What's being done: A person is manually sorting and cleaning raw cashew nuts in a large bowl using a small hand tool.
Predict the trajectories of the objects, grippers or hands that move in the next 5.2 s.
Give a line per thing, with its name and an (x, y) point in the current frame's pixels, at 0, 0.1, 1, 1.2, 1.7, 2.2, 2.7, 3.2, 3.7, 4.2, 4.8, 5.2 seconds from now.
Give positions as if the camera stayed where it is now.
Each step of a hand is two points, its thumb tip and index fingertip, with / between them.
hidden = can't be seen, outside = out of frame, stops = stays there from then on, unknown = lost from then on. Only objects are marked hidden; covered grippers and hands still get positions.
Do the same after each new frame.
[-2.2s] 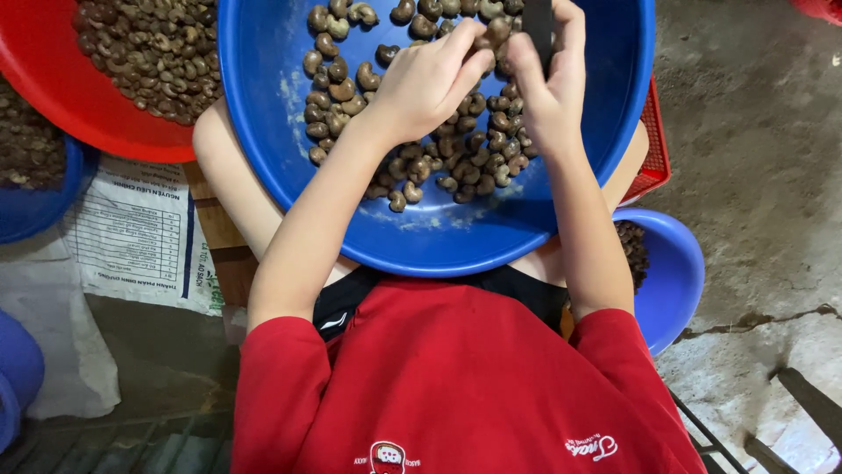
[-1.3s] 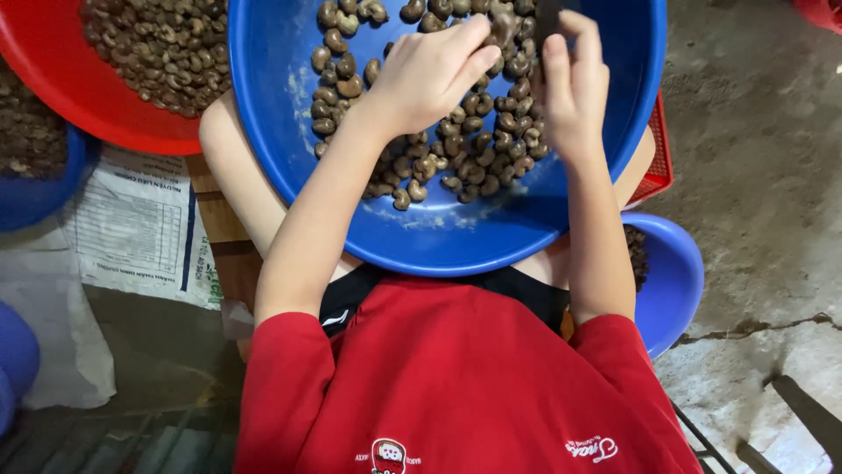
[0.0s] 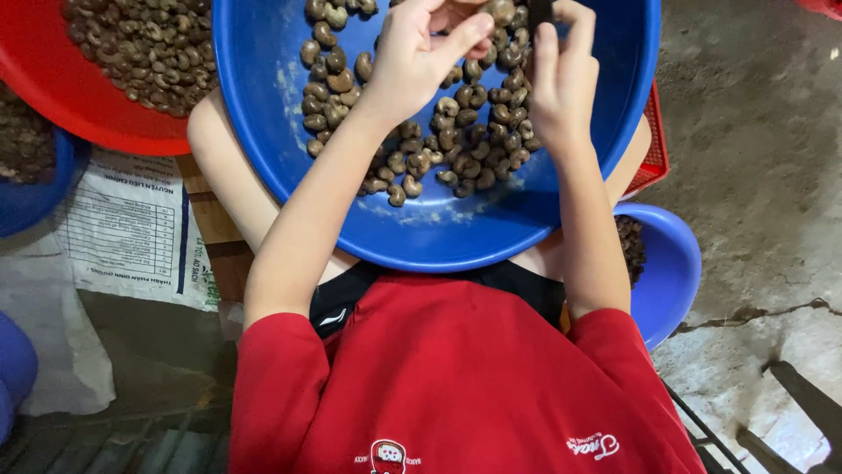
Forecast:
small black knife: (539, 13) (548, 22) (739, 130) (615, 63) (527, 23) (532, 29) (570, 21) (546, 15) (524, 23) (519, 27) (542, 14) (559, 21)
brown cashew nut: (500, 12) (520, 32) hidden hidden hidden hidden hidden hidden hidden hidden hidden hidden
brown cashew nut: hidden hidden (485, 44) (509, 46) (496, 28) (500, 46) (521, 19) (507, 9) (508, 16) (497, 9) (499, 16) (524, 38)
left hand: (488, 26)/(495, 1) (508, 49)/(511, 30) (458, 75)/(473, 66) (496, 54)/(508, 29) (496, 49)/(496, 14) (491, 62)/(486, 37) (510, 58)/(523, 20) (497, 32)/(508, 5) (496, 31)/(509, 1) (491, 27)/outside (494, 37)/(501, 7) (510, 59)/(527, 19)
right hand: (549, 32)/(554, 9) (562, 28)/(561, 3) (730, 129)/(732, 116) (605, 85)/(622, 65) (534, 52)/(547, 21) (537, 56)/(555, 23) (518, 41)/outside (548, 43)/outside (531, 46)/(547, 7) (522, 56)/(537, 21) (541, 46)/(566, 15) (547, 40)/outside

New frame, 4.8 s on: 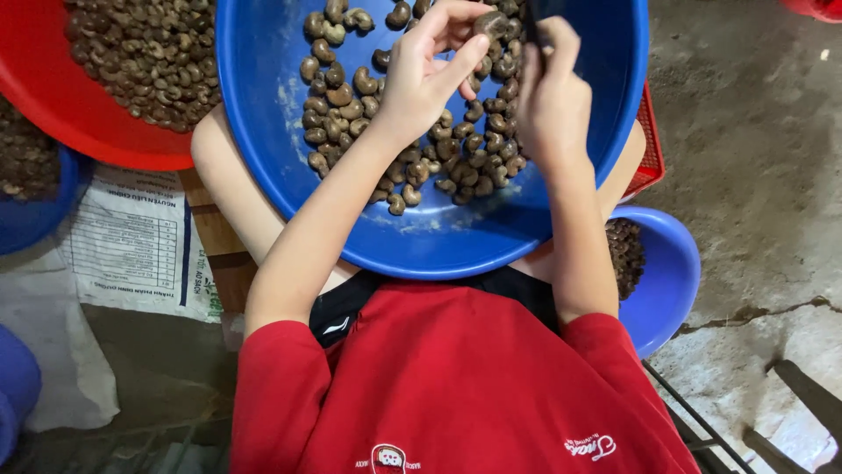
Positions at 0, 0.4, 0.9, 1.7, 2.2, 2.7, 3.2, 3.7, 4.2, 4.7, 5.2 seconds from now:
small black knife: (531, 22) (548, 29) (548, 32) (542, 47) (545, 38) (569, 59) (753, 132) (517, 67) (514, 54) (522, 41) (531, 48)
brown cashew nut: (489, 25) (514, 47) (515, 58) (501, 51) (509, 52) (535, 89) hidden hidden hidden hidden hidden
brown cashew nut: hidden hidden hidden hidden hidden hidden hidden (488, 38) (486, 49) (490, 45) (493, 57)
left hand: (485, 46)/(491, 17) (501, 67)/(516, 28) (502, 70)/(514, 52) (497, 69)/(501, 36) (500, 72)/(503, 41) (512, 111)/(539, 73) (444, 135)/(447, 133) (484, 61)/(483, 28) (478, 59)/(487, 43) (484, 65)/(488, 34) (484, 80)/(490, 47)
right hand: (532, 53)/(555, 23) (536, 48)/(557, 8) (538, 54)/(563, 16) (550, 81)/(565, 54) (551, 65)/(565, 45) (544, 99)/(577, 44) (730, 117)/(745, 124) (521, 90)/(540, 66) (520, 75)/(532, 52) (524, 68)/(543, 43) (533, 75)/(549, 50)

